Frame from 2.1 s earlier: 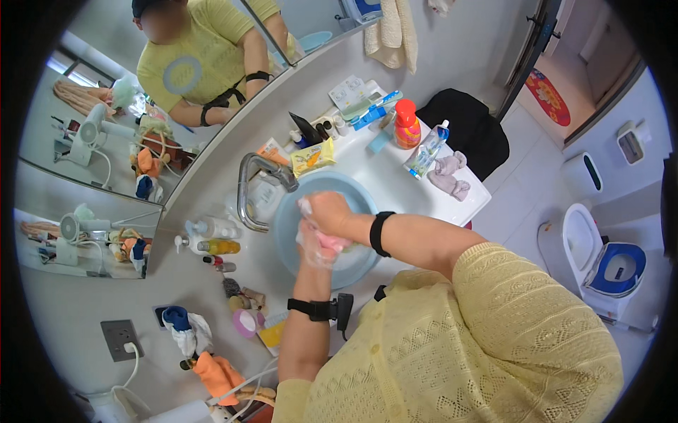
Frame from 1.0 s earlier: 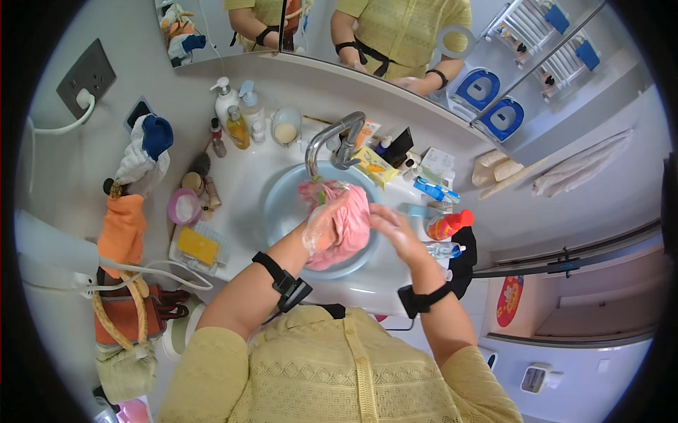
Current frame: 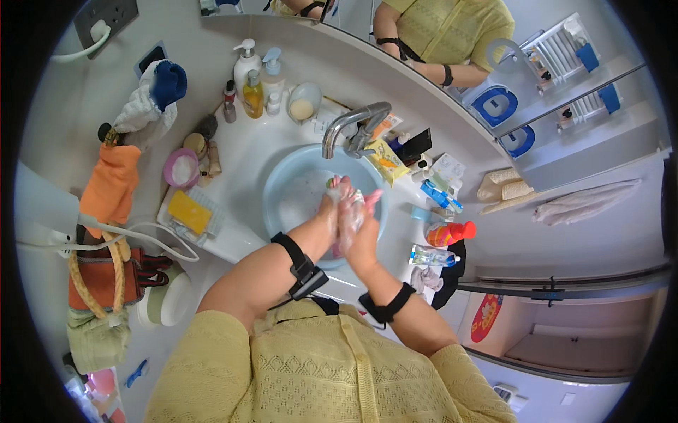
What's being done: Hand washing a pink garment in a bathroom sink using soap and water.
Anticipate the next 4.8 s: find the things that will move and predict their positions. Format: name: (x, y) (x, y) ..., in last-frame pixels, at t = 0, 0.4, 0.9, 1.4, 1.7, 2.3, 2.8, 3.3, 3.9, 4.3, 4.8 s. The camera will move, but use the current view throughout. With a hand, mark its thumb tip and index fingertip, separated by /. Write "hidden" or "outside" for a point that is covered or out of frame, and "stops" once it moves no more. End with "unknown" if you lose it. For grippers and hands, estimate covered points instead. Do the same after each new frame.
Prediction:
pink garment with green trim: (347, 211) (345, 215) (349, 221) (343, 215) (342, 216) (349, 218) (357, 212) (350, 207) (352, 224) (356, 222) (350, 216)
left hand: (352, 183)/(360, 194) (356, 192)/(364, 193) (360, 190)/(371, 192) (353, 186)/(361, 191) (350, 189)/(357, 194) (341, 183)/(351, 185) (347, 190)/(366, 205) (342, 171)/(349, 175) (350, 186)/(361, 201) (355, 191)/(363, 201) (347, 174)/(358, 183)
right hand: (356, 194)/(358, 192) (353, 196)/(353, 201) (363, 191)/(361, 197) (350, 199)/(352, 199) (349, 204)/(348, 205) (387, 208)/(378, 206) (371, 207)/(368, 191) (357, 234)/(362, 215) (352, 207)/(358, 205) (356, 201)/(361, 200) (375, 208)/(372, 207)

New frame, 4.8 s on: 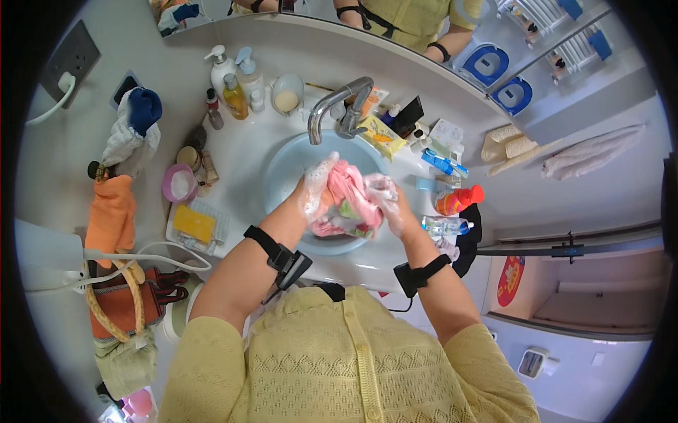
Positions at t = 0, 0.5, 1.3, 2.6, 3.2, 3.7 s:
pink garment with green trim: (347, 199) (374, 181) (379, 173) (350, 193) (342, 186) (344, 204)
left hand: (336, 157)/(349, 164) (347, 175)/(350, 159) (354, 166)/(368, 142) (353, 164)/(368, 158) (341, 169)/(349, 170) (341, 173)/(349, 176)
right hand: (371, 186)/(369, 185) (437, 164)/(433, 159) (420, 168)/(414, 155) (364, 207)/(359, 191) (339, 183)/(344, 189) (346, 171)/(349, 176)

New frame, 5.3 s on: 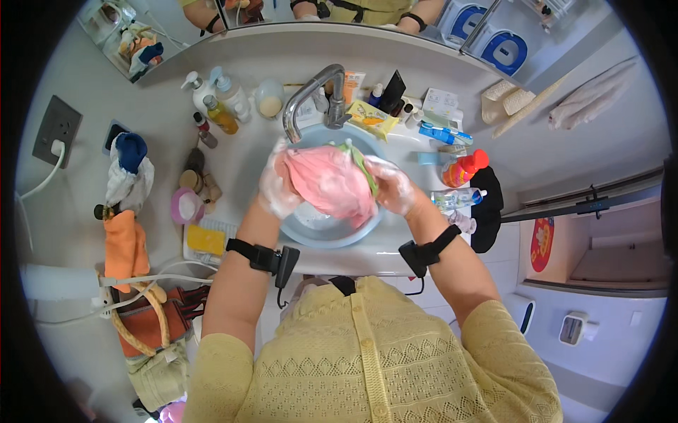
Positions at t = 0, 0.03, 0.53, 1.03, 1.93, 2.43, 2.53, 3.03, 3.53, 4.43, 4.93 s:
pink garment with green trim: (333, 182) (332, 182) (340, 183) (334, 192) (331, 190) (336, 186) (338, 185) (342, 181) (331, 175) (303, 182) (312, 180)
left hand: (298, 145)/(322, 143) (302, 148)/(326, 146) (324, 153)/(342, 148) (331, 160)/(334, 158) (339, 170)/(341, 171) (333, 162)/(340, 161) (336, 163)/(339, 165) (304, 148)/(316, 151) (314, 151)/(325, 149) (332, 161)/(328, 157) (328, 161)/(327, 165)
right hand: (368, 175)/(354, 174) (365, 167)/(350, 167) (343, 207)/(346, 175) (345, 193)/(344, 174) (331, 181)/(334, 171) (331, 165)/(341, 164) (335, 163)/(344, 163) (352, 162)/(348, 162) (341, 192)/(349, 157) (334, 178)/(335, 174) (340, 171)/(340, 168)

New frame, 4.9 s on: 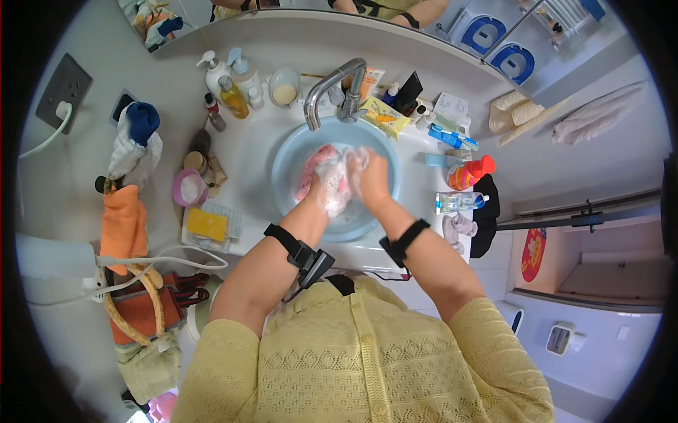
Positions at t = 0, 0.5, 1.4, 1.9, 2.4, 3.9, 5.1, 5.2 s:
pink garment with green trim: (323, 171) (321, 174) (338, 176) (331, 171) (313, 165) (327, 203) stops
pale lilac socks: (458, 231) (458, 231) (458, 231) (458, 231) (458, 231) (365, 185) (358, 178) (358, 174)
left hand: (340, 153)/(340, 158) (340, 159)/(340, 161) (345, 169)/(348, 156) (326, 165)/(344, 175) (308, 175)/(309, 160) (337, 167)/(344, 163) (326, 150)/(345, 151) (325, 148)/(341, 147)
right hand: (350, 165)/(350, 162) (341, 167)/(342, 171) (337, 147)/(341, 150) (340, 191)/(334, 164) (376, 223)/(377, 220) (382, 177)/(371, 176) (372, 184)/(374, 168) (384, 179)/(383, 165)

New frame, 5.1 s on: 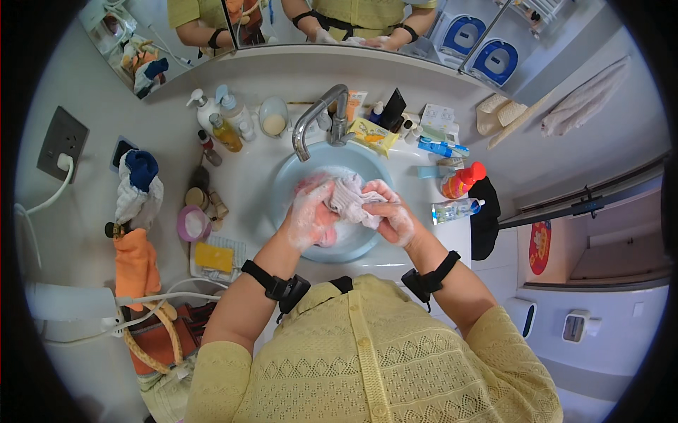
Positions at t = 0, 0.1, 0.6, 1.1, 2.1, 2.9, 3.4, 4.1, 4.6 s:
pink garment with green trim: (324, 227) (324, 227) (324, 227) (324, 227) (324, 227) (308, 199) (310, 203) (320, 222) (320, 222)
pale lilac socks: (353, 201) (352, 198) (351, 209) (343, 207) (340, 196) (343, 229) (345, 244) (320, 190) (314, 180)
left hand: (320, 178)/(338, 176) (318, 176)/(334, 173) (341, 205)/(346, 194) (340, 204)/(344, 189) (306, 188)/(320, 187) (291, 208)/(297, 208) (290, 207)/(297, 207) (307, 178)/(323, 176) (302, 164)/(314, 168)
right hand: (367, 205)/(367, 189) (378, 199)/(376, 186) (378, 199)/(371, 188) (355, 193)/(348, 191) (343, 200)/(337, 195) (339, 224)/(338, 225) (347, 235)/(343, 234) (323, 204)/(317, 184) (351, 156)/(352, 134)

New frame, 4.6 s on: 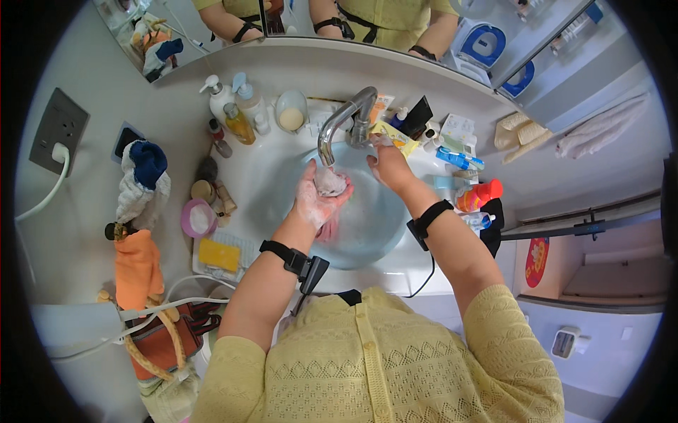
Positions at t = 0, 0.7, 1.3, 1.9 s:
left hand: (318, 164)/(331, 169) (319, 161)/(327, 157) (328, 148)/(341, 148) (308, 149)/(317, 152)
right hand: (369, 159)/(371, 137) (326, 168)/(323, 156) (325, 160)/(325, 145) (308, 157)/(309, 151)

